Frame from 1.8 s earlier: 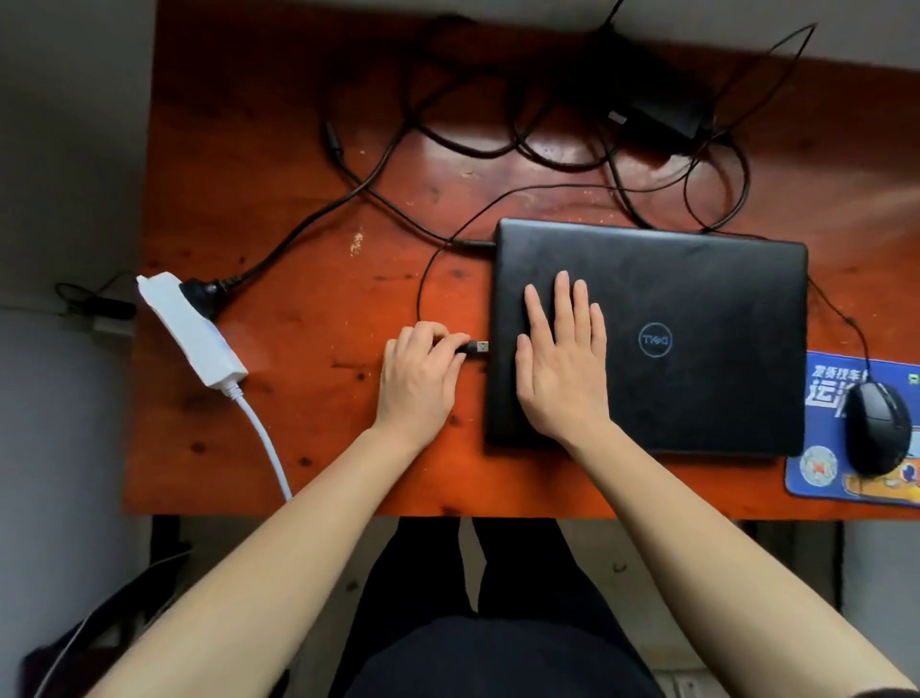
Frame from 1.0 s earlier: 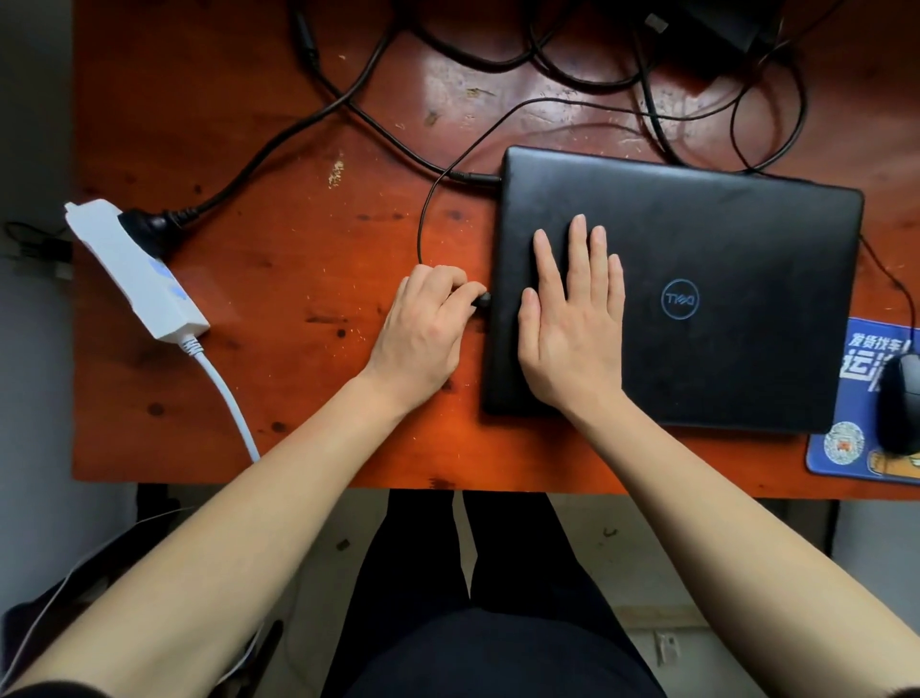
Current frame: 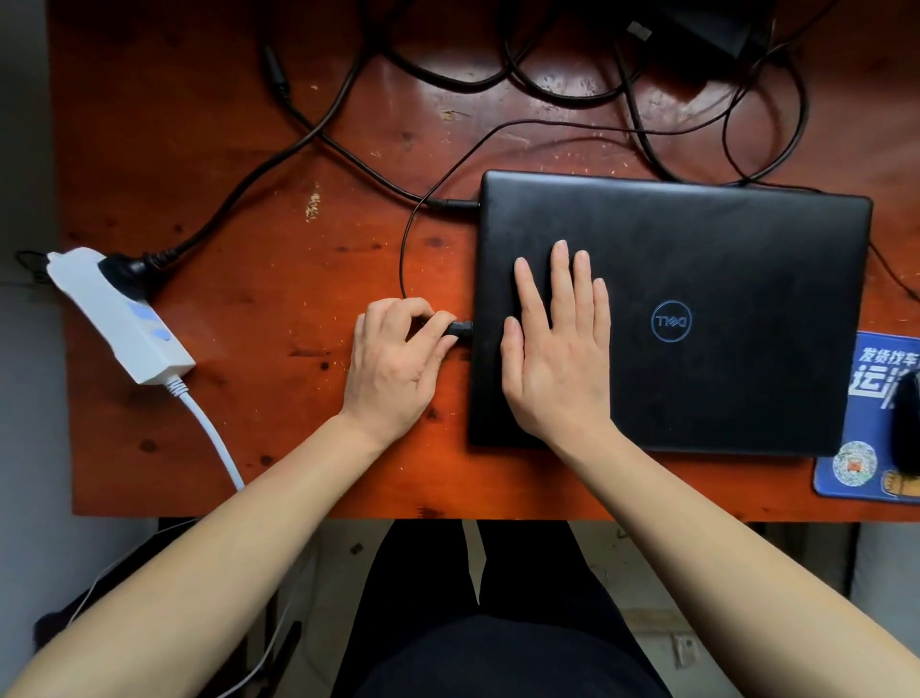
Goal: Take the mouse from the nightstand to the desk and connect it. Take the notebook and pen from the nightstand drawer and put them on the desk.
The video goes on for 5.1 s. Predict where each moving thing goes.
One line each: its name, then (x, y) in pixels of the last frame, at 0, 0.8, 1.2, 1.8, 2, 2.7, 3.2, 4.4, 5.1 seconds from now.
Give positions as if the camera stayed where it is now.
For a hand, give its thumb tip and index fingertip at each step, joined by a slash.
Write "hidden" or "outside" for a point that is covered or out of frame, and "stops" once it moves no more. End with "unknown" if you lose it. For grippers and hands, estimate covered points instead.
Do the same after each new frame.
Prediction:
left hand: (443, 330)/(443, 313) (437, 335)/(438, 289) (249, 202)/(195, 78) unknown
right hand: (516, 319)/(533, 258) (513, 320)/(530, 258) (495, 210)/(528, 110) unknown

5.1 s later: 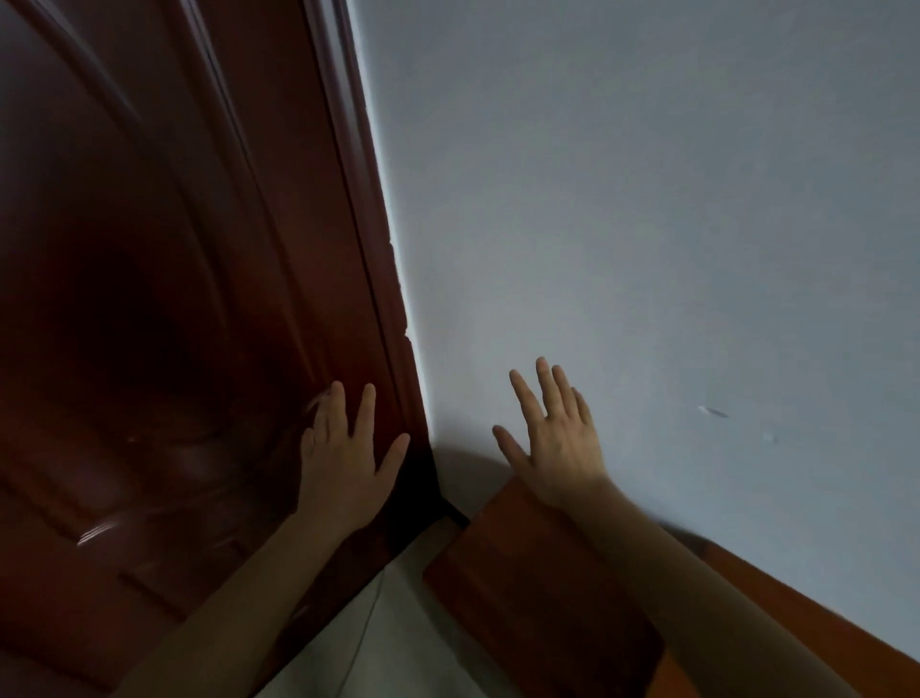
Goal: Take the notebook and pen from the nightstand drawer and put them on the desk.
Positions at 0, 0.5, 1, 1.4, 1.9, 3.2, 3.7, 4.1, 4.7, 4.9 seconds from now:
wooden nightstand drawer: hidden (493, 662) (493, 662) (493, 662) (500, 663) outside outside stops
left hand: (402, 432)/(365, 384) (426, 461)/(419, 421) (443, 611)/(431, 564) (447, 642)/(431, 595) (446, 629)/(447, 595) (415, 683)/(411, 672) (417, 665)/(404, 646) (415, 670)/(409, 654) (465, 659)/(454, 618) (471, 640)/(456, 625)
right hand: (499, 425)/(519, 371) (496, 526)/(544, 506) outside outside outside outside outside outside outside outside

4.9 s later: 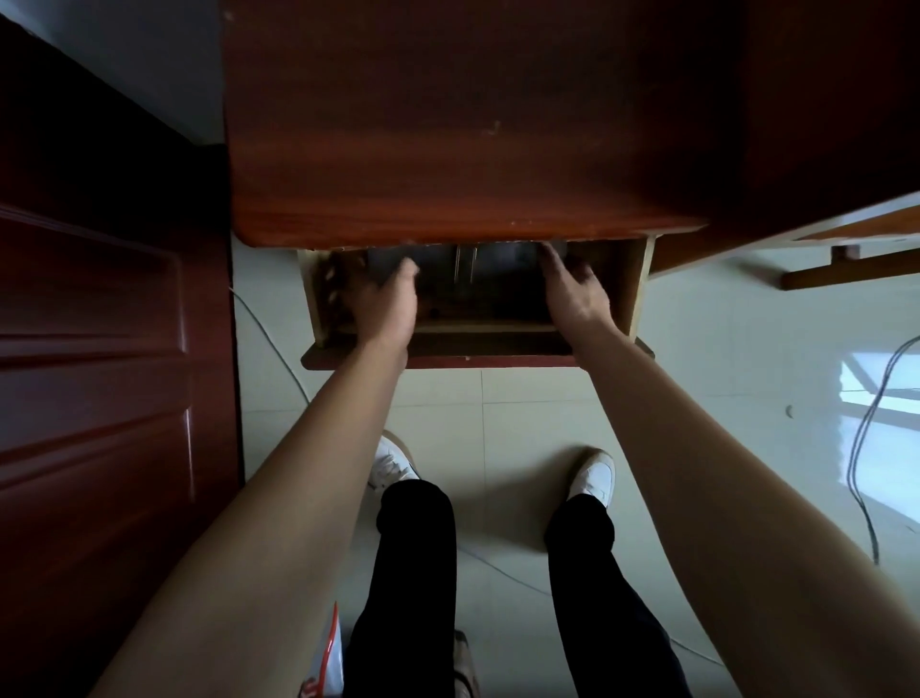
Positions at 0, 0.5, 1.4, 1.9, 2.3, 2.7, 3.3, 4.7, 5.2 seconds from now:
wooden nightstand drawer: (474, 307) (474, 307) (471, 308) (472, 305) (474, 306) (474, 305) (485, 306) (487, 246) (570, 239)
gray ring-bound notebook with clasp: (463, 268) (483, 311) (537, 160) (518, 90) stops
clear pen with black grip: (489, 314) (489, 314) (489, 314) (489, 314) (487, 310) (453, 309) (581, 99) stops
left hand: (409, 256)/(370, 261) (368, 301)/(382, 339) (374, 342)/(380, 342) (378, 351)/(381, 343) (376, 355)/(377, 346) (349, 340)/(378, 343) (404, 334)/(434, 353) (397, 237)/(413, 233) (476, 132)/(468, 116)
right hand: (548, 236)/(576, 257) (591, 327)/(583, 356) (683, 215)/(636, 239) (541, 268)/(549, 259) (488, 319)/(494, 291) (460, 312)/(469, 305) (581, 215)/(628, 130) (576, 252)/(573, 244) (705, 195)/(669, 200)

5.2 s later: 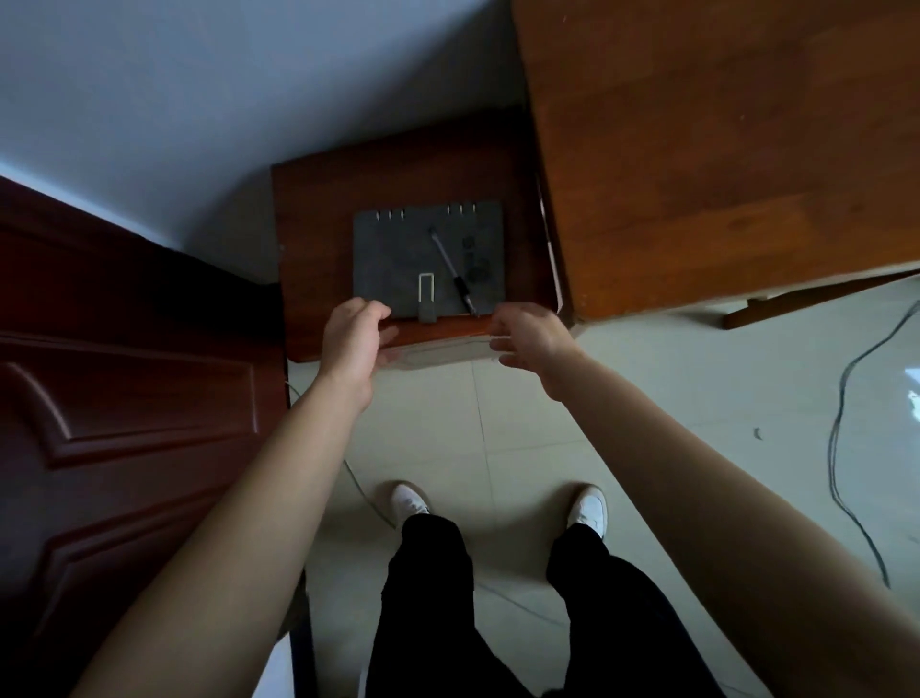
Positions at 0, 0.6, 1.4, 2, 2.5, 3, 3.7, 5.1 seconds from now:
gray ring-bound notebook with clasp: (428, 260) (432, 260) (426, 326) (551, 599) outside outside outside hidden
clear pen with black grip: (454, 273) (449, 264) (472, 337) outside outside outside hidden hidden
left hand: (383, 311)/(383, 301) (399, 234)/(394, 197) (419, 294)/(403, 276) (524, 556)/(536, 527) outside outside unknown
right hand: (498, 319)/(487, 321) (449, 284)/(474, 271) (458, 345)/(484, 349) outside/(624, 695) outside outside unknown

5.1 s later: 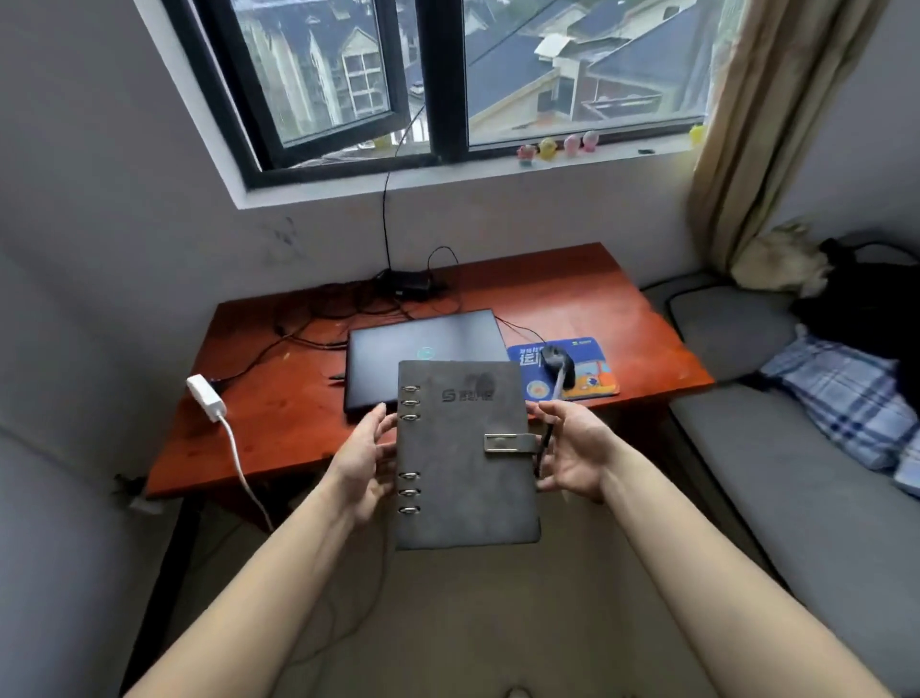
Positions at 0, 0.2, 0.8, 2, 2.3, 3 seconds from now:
gray ring-bound notebook with clasp: (467, 453) (480, 389) (537, 282) (583, 302) stops
clear pen with black grip: (551, 419) (555, 351) (587, 254) (624, 278) (611, 287) (536, 302)
left hand: (387, 407)/(420, 422) (413, 343)/(439, 356) (492, 241)/(511, 254) (549, 258)/(543, 280) (525, 316)/(504, 307) (506, 344)/(494, 317)
right hand: (533, 411)/(515, 413) (541, 342)/(521, 340) (573, 248)/(560, 254) (616, 271)/(609, 280) (601, 290)/(601, 289) (539, 305)/(537, 300)

